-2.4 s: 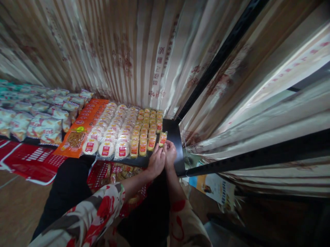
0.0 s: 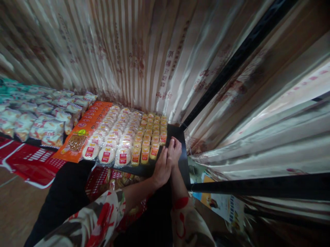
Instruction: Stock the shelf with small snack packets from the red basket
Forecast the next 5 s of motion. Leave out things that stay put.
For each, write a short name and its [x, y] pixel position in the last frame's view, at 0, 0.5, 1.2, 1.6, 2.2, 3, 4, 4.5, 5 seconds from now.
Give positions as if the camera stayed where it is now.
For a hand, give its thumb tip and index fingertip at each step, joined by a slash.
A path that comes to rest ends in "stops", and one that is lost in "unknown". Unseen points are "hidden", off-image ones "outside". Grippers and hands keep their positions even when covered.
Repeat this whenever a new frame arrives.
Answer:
left hand: [169, 158]/[167, 149] [131, 153]/[135, 144] [111, 131]/[111, 124] [110, 132]/[111, 125] [114, 128]/[113, 121] [115, 128]/[115, 121] [129, 157]/[131, 143] [128, 158]/[129, 143] [127, 157]/[128, 144]
right hand: [174, 141]/[171, 138] [140, 141]/[140, 132] [116, 124]/[120, 120] [115, 124]/[120, 120] [115, 116]/[117, 112] [120, 116]/[125, 110] [125, 118]/[129, 113] [120, 118]/[124, 111] [117, 119]/[122, 113]

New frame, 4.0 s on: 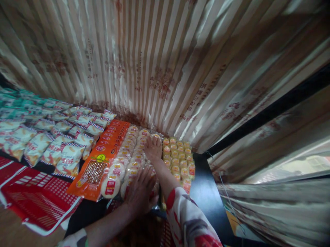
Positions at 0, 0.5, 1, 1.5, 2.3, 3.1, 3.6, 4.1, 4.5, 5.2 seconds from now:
left hand: [157, 197]/[157, 177] [157, 198]/[157, 178] [155, 197]/[155, 179] [161, 196]/[163, 178] [186, 205]/[189, 187] [184, 202]/[188, 187] [184, 199]/[190, 189] [185, 198]/[189, 188] [183, 201]/[188, 188] [173, 207]/[176, 191]
right hand: [147, 143]/[149, 137] [142, 143]/[145, 135] [138, 143]/[142, 136] [165, 141]/[168, 134] [183, 156]/[182, 149] [184, 154]/[182, 149] [179, 152]/[179, 145] [180, 151]/[179, 145] [187, 154]/[186, 147] [190, 189]/[194, 178]

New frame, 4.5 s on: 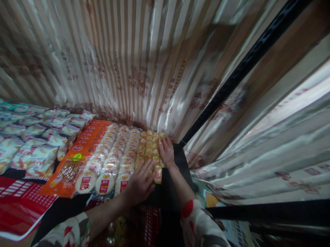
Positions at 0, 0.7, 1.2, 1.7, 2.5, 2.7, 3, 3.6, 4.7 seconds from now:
left hand: [153, 184]/[157, 171] [146, 191]/[148, 176] [146, 204]/[151, 189] [149, 201]/[153, 185] [148, 185]/[149, 170] [148, 180]/[150, 166] [148, 179]/[151, 166] [148, 178]/[149, 164] [156, 184]/[159, 171]
right hand: [161, 143]/[162, 138] [161, 173]/[167, 164] [160, 177]/[160, 175] [160, 176]/[159, 175] [161, 173]/[163, 165] [157, 169]/[160, 159] [152, 165]/[154, 155] [154, 164]/[155, 155] [166, 156]/[165, 150]

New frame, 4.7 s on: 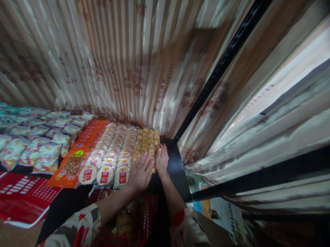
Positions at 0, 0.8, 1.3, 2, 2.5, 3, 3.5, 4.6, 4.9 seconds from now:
left hand: [151, 173]/[154, 162] [151, 174]/[153, 163] [150, 173]/[153, 162] [150, 173]/[152, 162] [152, 174]/[153, 161] [102, 178]/[95, 166] [100, 177]/[92, 165] [102, 174]/[95, 162] [103, 173]/[97, 161]
right hand: [160, 149]/[160, 144] [160, 147]/[160, 142] [158, 143]/[157, 139] [158, 139]/[157, 136] [160, 146]/[159, 141] [111, 181]/[112, 168] [105, 175]/[109, 163] [107, 171]/[113, 160] [109, 169]/[113, 157]

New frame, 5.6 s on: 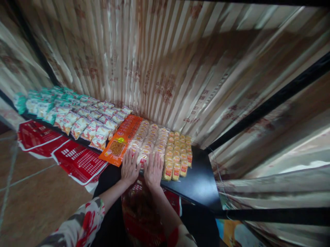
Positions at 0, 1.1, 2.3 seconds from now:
left hand: [139, 163]/[137, 151] [145, 166]/[145, 155] [168, 185]/[174, 174]
right hand: [146, 162]/[151, 154] [154, 165]/[159, 155] [182, 179]/[184, 172]

